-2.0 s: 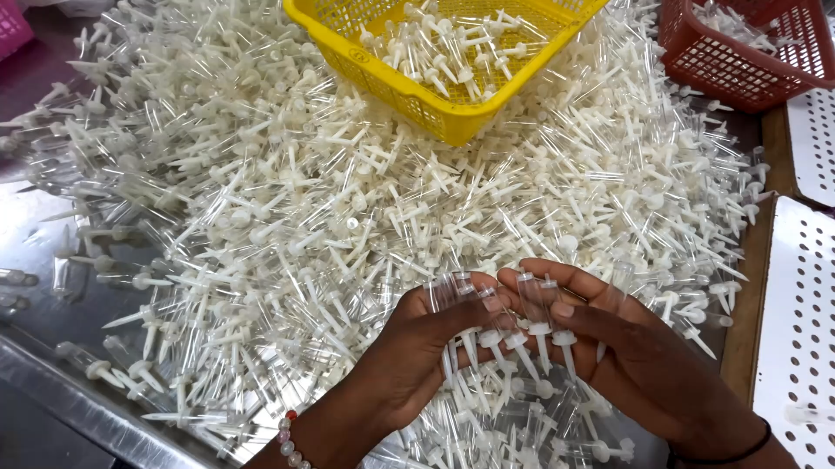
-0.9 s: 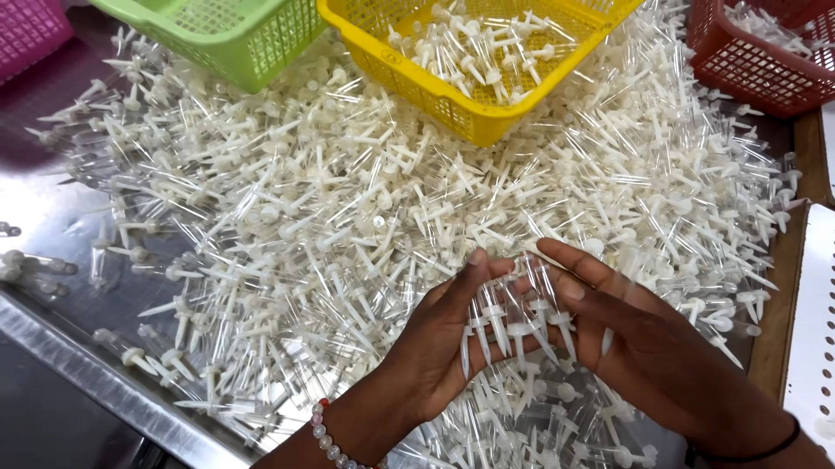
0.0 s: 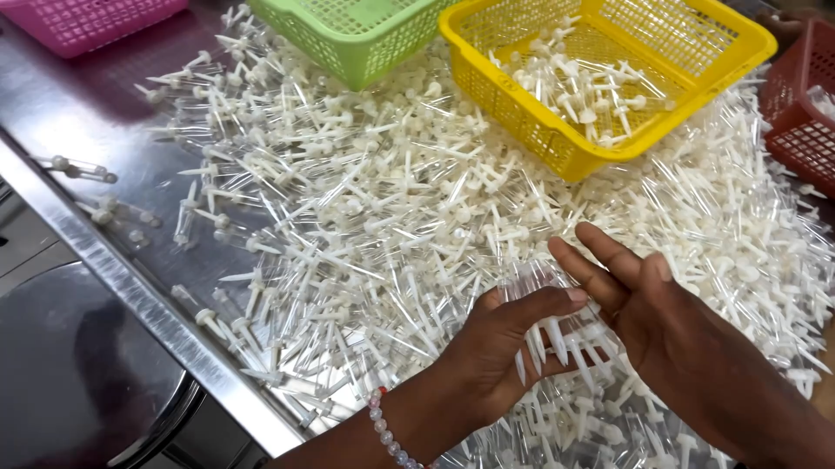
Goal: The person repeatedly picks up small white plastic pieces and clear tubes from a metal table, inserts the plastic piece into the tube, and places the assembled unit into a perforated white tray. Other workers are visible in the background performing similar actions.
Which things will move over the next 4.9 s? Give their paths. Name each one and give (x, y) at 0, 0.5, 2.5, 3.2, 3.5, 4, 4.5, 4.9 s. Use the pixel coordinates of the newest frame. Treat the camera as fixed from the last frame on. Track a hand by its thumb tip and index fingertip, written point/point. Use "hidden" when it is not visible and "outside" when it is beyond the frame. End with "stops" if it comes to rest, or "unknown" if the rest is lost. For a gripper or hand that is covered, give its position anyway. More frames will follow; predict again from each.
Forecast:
bunch of clear tubes with white tips: (551, 315) (535, 291) (647, 35) hidden hidden hidden hidden hidden
clear tube with white tip: hidden (554, 319) hidden outside stops
bunch of clear tubes with white tips: hidden hidden hidden hidden hidden hidden (653, 378) (598, 376)
bunch of clear tubes with white tips: hidden hidden hidden hidden hidden hidden (745, 432) (682, 408)
left hand: (572, 295)/(559, 283) (533, 265)/(547, 258) (692, 28)/outside (668, 119)/(686, 77) (725, 398)/(741, 397) (671, 424)/(668, 422) (661, 398)/(670, 377) (619, 394)/(604, 339)
right hand: (651, 254)/(583, 237) (582, 367)/(587, 346) unknown

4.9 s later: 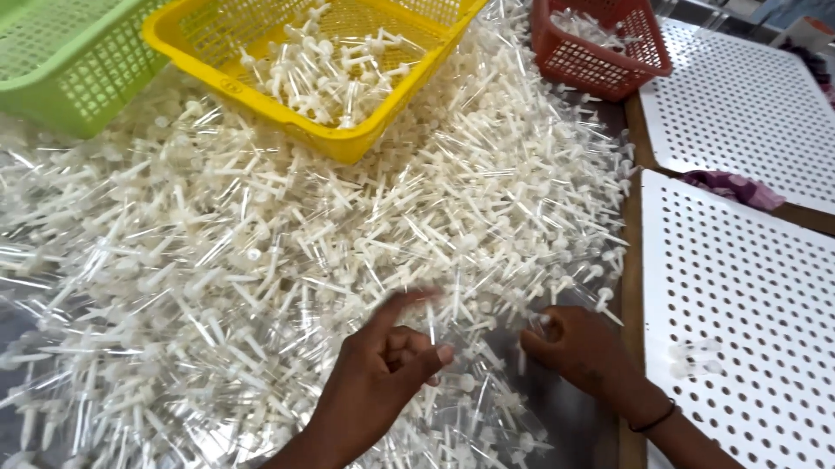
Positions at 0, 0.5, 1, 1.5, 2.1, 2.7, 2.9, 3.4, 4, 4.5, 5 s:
bunch of clear tubes with white tips: (432, 341) (413, 339) (386, 336) (380, 336) (425, 336) (440, 347) (435, 341) (416, 343) (447, 341) (473, 338) (463, 357)
bunch of clear tubes with white tips: (539, 330) (562, 333) (554, 330) (510, 297) (559, 303) (591, 351) (568, 394) (551, 378) (641, 353) (585, 374) (560, 362)
left hand: (449, 354)/(435, 301) (426, 358)/(431, 344) (383, 332)/(405, 307) (372, 325)/(398, 305) (423, 337)/(450, 320) (457, 293)/(468, 309) (440, 300)/(450, 315) (427, 314)/(438, 321) (542, 426)/(549, 421) (486, 355)/(492, 317) (476, 371)/(484, 330)
right hand: (520, 335)/(554, 342) (533, 341)/(534, 327) (521, 309)/(529, 324) (481, 314)/(489, 304) (526, 324)/(524, 316) (558, 364)/(549, 349) (564, 397)/(538, 384) (543, 384)/(520, 373) (617, 377)/(622, 367) (560, 382)/(563, 356) (534, 388)/(544, 365)

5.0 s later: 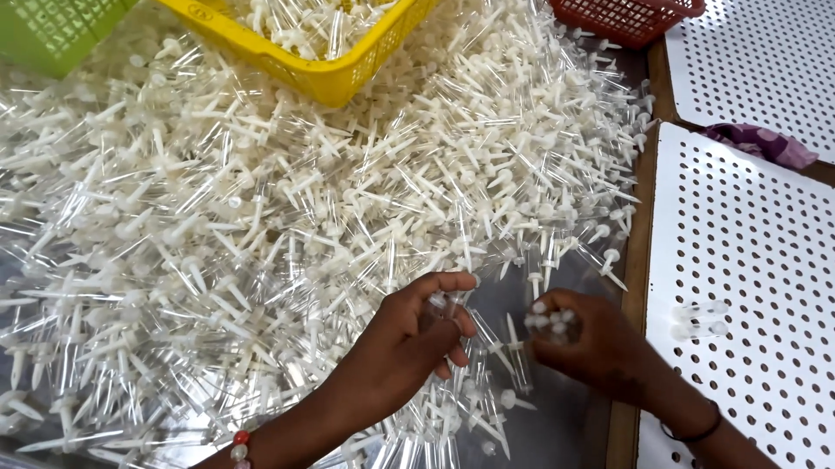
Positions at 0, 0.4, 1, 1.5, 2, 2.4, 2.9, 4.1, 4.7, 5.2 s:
bunch of clear tubes with white tips: (444, 313) (454, 323) (451, 346) (443, 318) (419, 301) (439, 250) hidden hidden hidden hidden
bunch of clear tubes with white tips: (551, 323) (553, 369) (605, 334) (541, 307) (514, 288) (522, 243) hidden hidden hidden hidden
clear tube with white tip: hidden hidden hidden hidden hidden hidden hidden (776, 329) (728, 355) (713, 367)
left hand: (455, 327)/(469, 286) (473, 323)/(480, 293) (468, 306)/(484, 296) (416, 236)/(479, 262) (378, 210)/(456, 239) (407, 156)/(474, 182) outside (490, 416)/(495, 389) (467, 426)/(472, 394) (478, 393)/(476, 361)
right hand: (522, 348)/(534, 326) (552, 380)/(531, 356) (583, 319)/(556, 293) (524, 282)/(499, 264) (509, 246)/(478, 241) (492, 211)/(466, 195) unknown

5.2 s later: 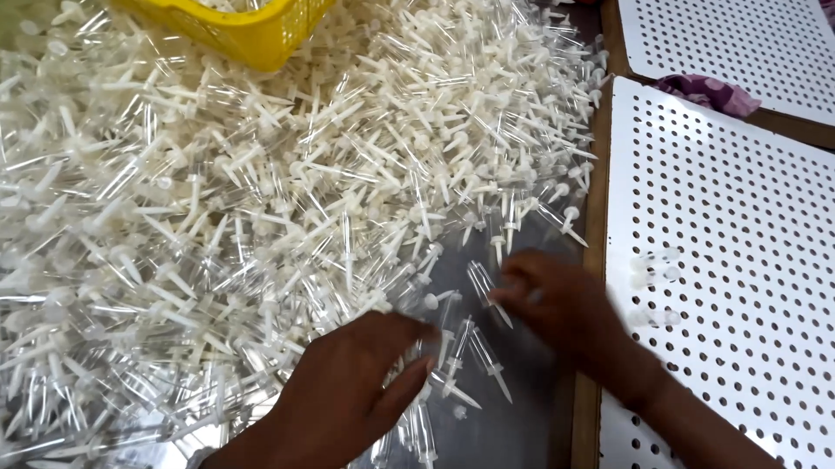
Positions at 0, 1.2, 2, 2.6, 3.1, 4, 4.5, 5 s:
bunch of clear tubes with white tips: hidden (401, 316) (353, 313) (373, 292) (342, 278) (324, 274) (315, 271) (317, 277)
left hand: (426, 365)/(426, 333) (409, 267)/(443, 278) (347, 256)/(372, 245) (369, 262)/(395, 247) (332, 242)/(364, 223) (303, 238)/(341, 210) (301, 228)/(340, 204) (294, 233)/(329, 205)
right hand: (504, 292)/(517, 278) (437, 303)/(430, 270) (477, 351)/(460, 336) (408, 320)/(390, 291) (438, 299)/(440, 305) (425, 321)/(432, 335) (466, 235)/(422, 208) (360, 249)/(344, 214)

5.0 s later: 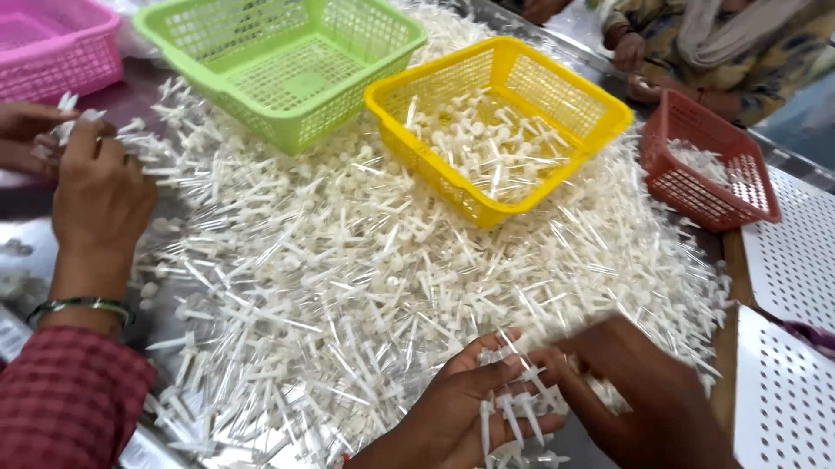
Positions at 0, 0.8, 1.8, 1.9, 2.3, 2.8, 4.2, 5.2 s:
bunch of clear tubes with white tips: (509, 393) (498, 366) (440, 311) (443, 310) (466, 313) (466, 455) (510, 441) (497, 434)
clear tube with white tip: hidden (521, 373) (531, 309) (535, 311) (559, 340) outside outside outside
left hand: (516, 357)/(520, 336) (508, 349)/(509, 320) (491, 319)/(486, 283) (489, 316)/(488, 280) (528, 331)/(502, 306) (494, 461)/(489, 452) (535, 437)/(539, 417) (516, 404)/(508, 393)
right hand: (555, 384)/(549, 354) (574, 395)/(576, 392) (606, 330)/(601, 342) (609, 341)/(598, 352) (613, 359)/(605, 364) outside outside/(558, 453) outside

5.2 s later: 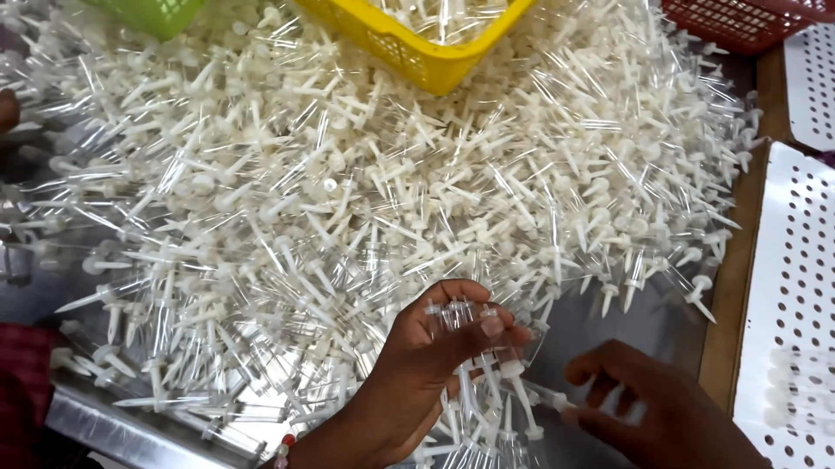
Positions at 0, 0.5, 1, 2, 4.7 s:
bunch of clear tubes with white tips: (470, 352) (466, 342) (465, 338) (426, 332) (406, 264)
clear tube with white tip: (551, 397) (578, 337) (504, 344) hidden hidden
left hand: (488, 317)/(486, 301) (487, 314)/(477, 286) (478, 314)/(474, 285) (451, 302)/(446, 280) outside
right hand: (564, 406)/(569, 380) (604, 373)/(601, 366) (545, 385)/(547, 377) (555, 339)/(547, 301) (563, 266)/(552, 253)

